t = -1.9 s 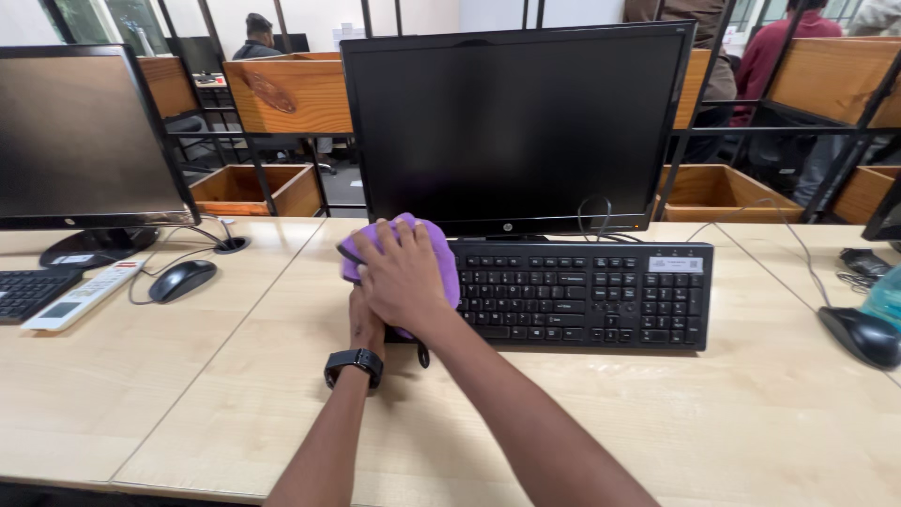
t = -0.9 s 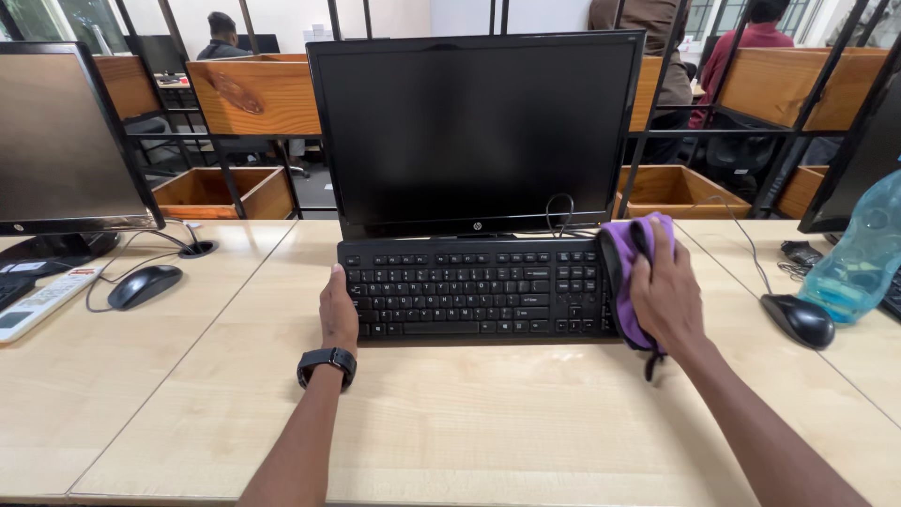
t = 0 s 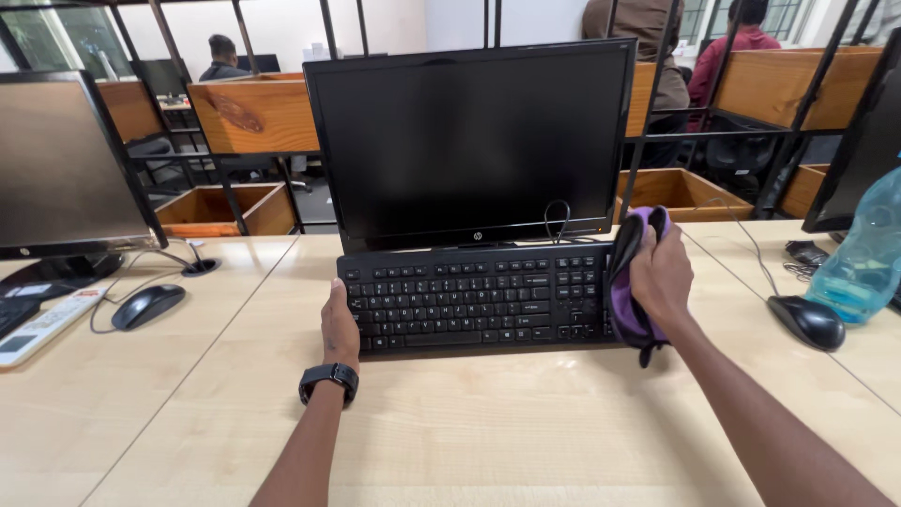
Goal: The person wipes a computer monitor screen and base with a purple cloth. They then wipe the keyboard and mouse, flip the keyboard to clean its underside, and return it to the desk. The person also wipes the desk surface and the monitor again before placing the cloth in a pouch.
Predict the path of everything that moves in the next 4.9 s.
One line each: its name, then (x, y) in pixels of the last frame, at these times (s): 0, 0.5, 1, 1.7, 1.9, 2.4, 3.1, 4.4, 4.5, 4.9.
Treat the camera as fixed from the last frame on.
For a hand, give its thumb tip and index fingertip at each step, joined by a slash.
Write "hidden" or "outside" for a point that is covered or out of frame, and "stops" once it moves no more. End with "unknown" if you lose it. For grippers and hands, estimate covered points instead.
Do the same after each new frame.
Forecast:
purple cleaning cloth: (639, 279) (629, 331) (426, 349) (622, 319) (629, 323) (420, 340) (432, 336) (472, 398) stops
black keyboard with white sticker: (496, 299) (492, 296) (503, 304) (489, 304) (490, 304) (499, 302) (493, 309) (494, 307) (492, 311) (498, 319)
left hand: (334, 280)/(351, 281) (340, 280)/(346, 289) (348, 285)/(356, 305) (341, 286)/(360, 313) (342, 285)/(360, 311) (345, 286)/(354, 305) (343, 288)/(352, 313) (348, 275)/(341, 308) (364, 282)/(354, 314) (395, 303)/(353, 328)
right hand: (649, 230)/(658, 231) (591, 305)/(653, 284) (376, 379)/(377, 324) (579, 309)/(609, 265) (597, 304)/(641, 277) (380, 374)/(372, 322) (379, 368)/(377, 302) (501, 296)/(519, 271) (538, 290)/(563, 271) (612, 274)/(629, 294)

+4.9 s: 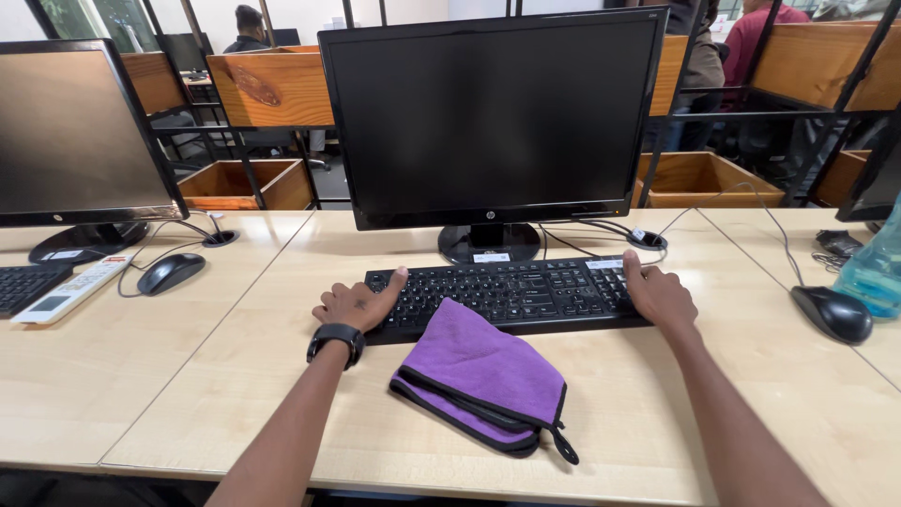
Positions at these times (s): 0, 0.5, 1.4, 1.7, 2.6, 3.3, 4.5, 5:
purple cleaning cloth: (480, 376) (482, 392) (333, 308) (332, 306) (330, 295) (341, 267) (366, 363) (369, 353)
black keyboard with white sticker: (510, 297) (503, 299) (503, 302) (506, 302) (520, 313) (512, 302) (509, 280) (496, 291)
left hand: (409, 277)/(367, 300) (497, 377)/(496, 349) (355, 291)/(344, 283) (351, 297)/(343, 284) (326, 274)/(329, 272) (323, 237)/(339, 237) (327, 268)/(370, 274) (346, 270)/(369, 280)
right hand: (627, 257)/(644, 277) (601, 267)/(631, 264) (529, 338)/(544, 264) (512, 351)/(481, 267) (501, 365)/(479, 267) (499, 362)/(465, 273) (503, 344)/(473, 246) (351, 440)/(345, 374)

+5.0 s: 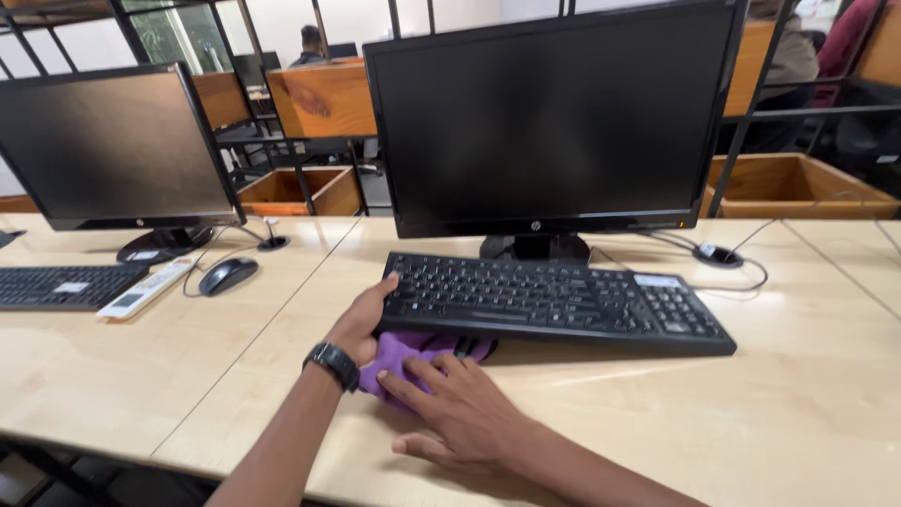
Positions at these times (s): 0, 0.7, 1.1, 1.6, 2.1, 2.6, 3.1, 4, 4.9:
purple cleaning cloth: (415, 365) (502, 384) (752, 336) (836, 348) (836, 348) (896, 373) (702, 293) (569, 297) (456, 304)
left hand: (395, 275)/(417, 285) (411, 278)/(407, 292) (412, 279)/(384, 282) (405, 270)/(404, 301) (396, 253)/(395, 250) (396, 259)/(397, 251) (401, 263)/(398, 261) (400, 263)/(400, 262) (388, 261)/(398, 265)
right hand: (396, 450)/(391, 381) (488, 425)/(487, 379) (759, 363)/(769, 325) (676, 307)/(668, 278) (727, 238)/(724, 236) (798, 334)/(812, 317) (647, 277)/(683, 236) (532, 299)/(531, 255) (420, 300)/(418, 258)

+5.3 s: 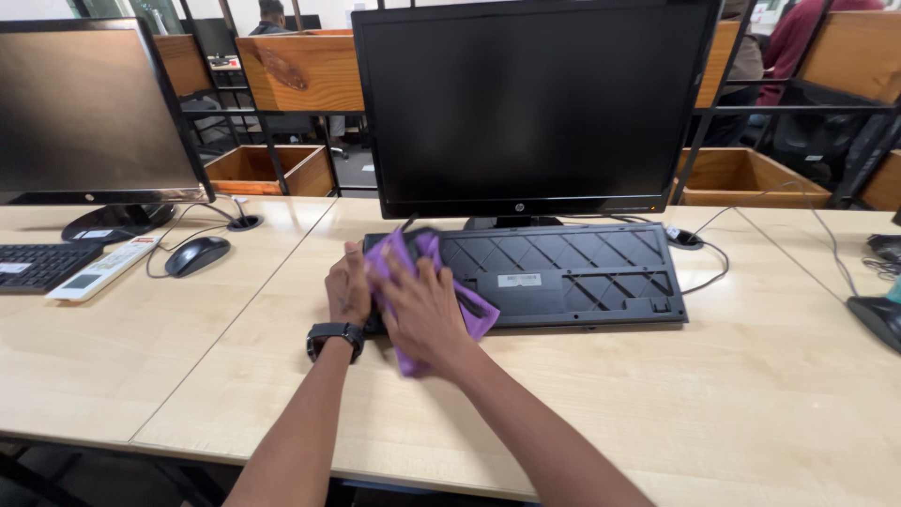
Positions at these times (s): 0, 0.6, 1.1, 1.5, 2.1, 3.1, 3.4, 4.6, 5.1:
purple cleaning cloth: (425, 296) (545, 310) (746, 345) (605, 376) (628, 332) (480, 274) (472, 261) (662, 349) (568, 402)
black keyboard with white sticker: (521, 277) (527, 276) (529, 281) (519, 269) (547, 224) (577, 229) (574, 231) (565, 247) (638, 211)
left hand: (352, 239)/(360, 274) (377, 250)/(373, 243) (383, 256)/(386, 269) (384, 229)/(376, 248) (419, 140)/(425, 147) (445, 141)/(453, 148) (438, 148)/(447, 153) (426, 191)/(435, 189) (508, 145)/(500, 103)
right hand: (385, 310)/(374, 268) (517, 316)/(503, 278) (699, 315)/(724, 318) (553, 362)/(566, 324) (581, 317)/(596, 320) (425, 274)/(437, 263) (432, 251)/(441, 244) (600, 326)/(630, 333) (565, 378)/(558, 351)

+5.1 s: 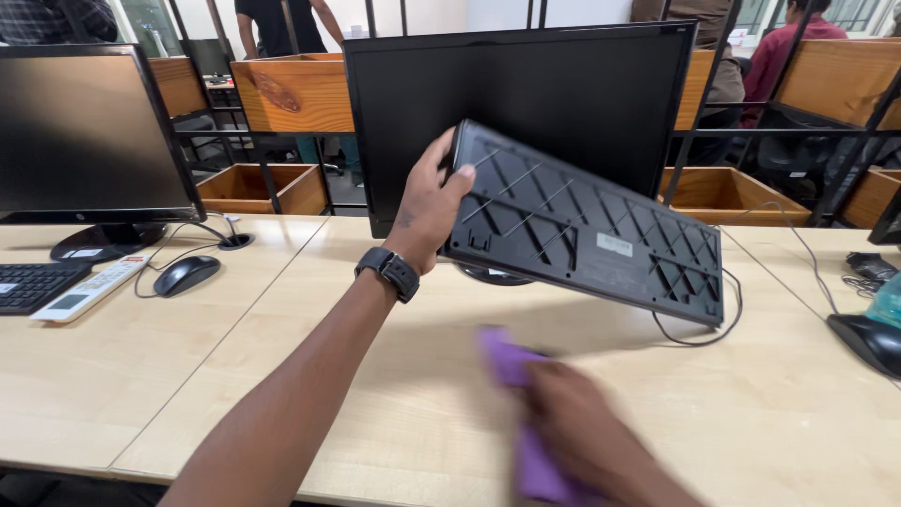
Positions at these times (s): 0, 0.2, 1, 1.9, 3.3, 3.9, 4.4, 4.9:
purple cleaning cloth: (532, 415) (428, 393) (416, 376) (416, 376) (542, 285) (548, 265) (491, 297) (461, 272)
black keyboard with white sticker: (588, 232) (611, 209) (688, 268) (742, 293) stops
left hand: (469, 170)/(463, 130) (503, 159)/(489, 88) (619, 302)/(652, 256) (616, 401)/(615, 357) (441, 307)/(420, 287) (447, 306)/(431, 288) (438, 300)/(428, 280) (430, 302)/(419, 284)
right hand: (529, 392)/(524, 366) (488, 351)/(486, 343) (763, 267)/(774, 243) (669, 340)/(662, 314) (513, 279)/(538, 257) (532, 251)/(539, 254) (472, 289)/(484, 272) (438, 256)/(451, 266)

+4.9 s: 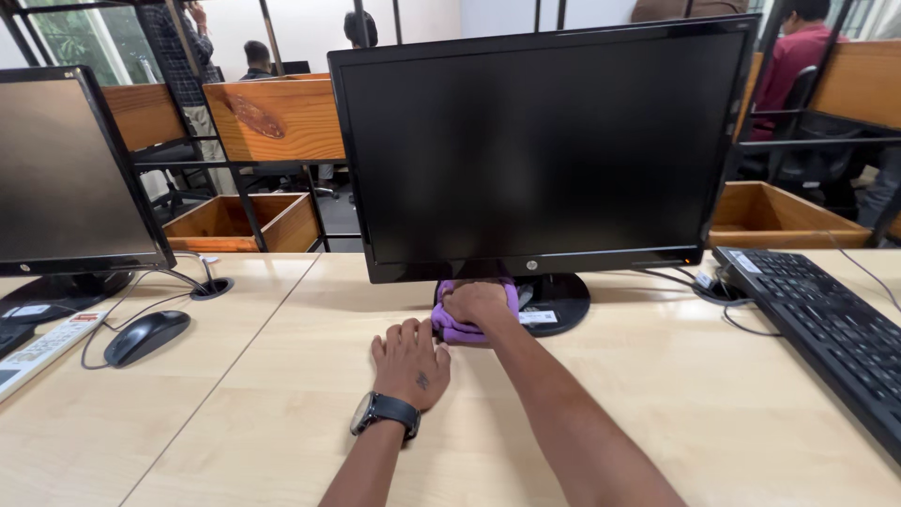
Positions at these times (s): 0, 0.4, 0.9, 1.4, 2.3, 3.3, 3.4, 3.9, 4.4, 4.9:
purple cleaning cloth: (474, 310) (491, 320) (575, 344) (567, 352) (556, 354) (767, 58) (798, 114) (740, 265) (772, 307) (794, 312)
black HP monitor with round base: (536, 156) (536, 156) (536, 156) (536, 156) (519, 175) (535, 184) (539, 181) (536, 187) (533, 201) (531, 203)
left hand: (442, 351)/(427, 328) (451, 359)/(429, 327) (455, 360)/(441, 328) (457, 365)/(436, 339) (470, 79)/(432, 53) (357, 108)/(350, 113) (355, 142)/(359, 154) (351, 186)/(361, 222) (325, 198)/(337, 232) (313, 207)/(337, 248)
right hand: (447, 290)/(461, 299) (448, 317)/(467, 287) (535, 324)/(560, 295) (529, 337)/(549, 304) (525, 339)/(524, 317) outside/(762, 11) (823, 54)/(834, 50) (773, 211)/(749, 221) (798, 230)/(772, 242) (825, 225)/(805, 225)

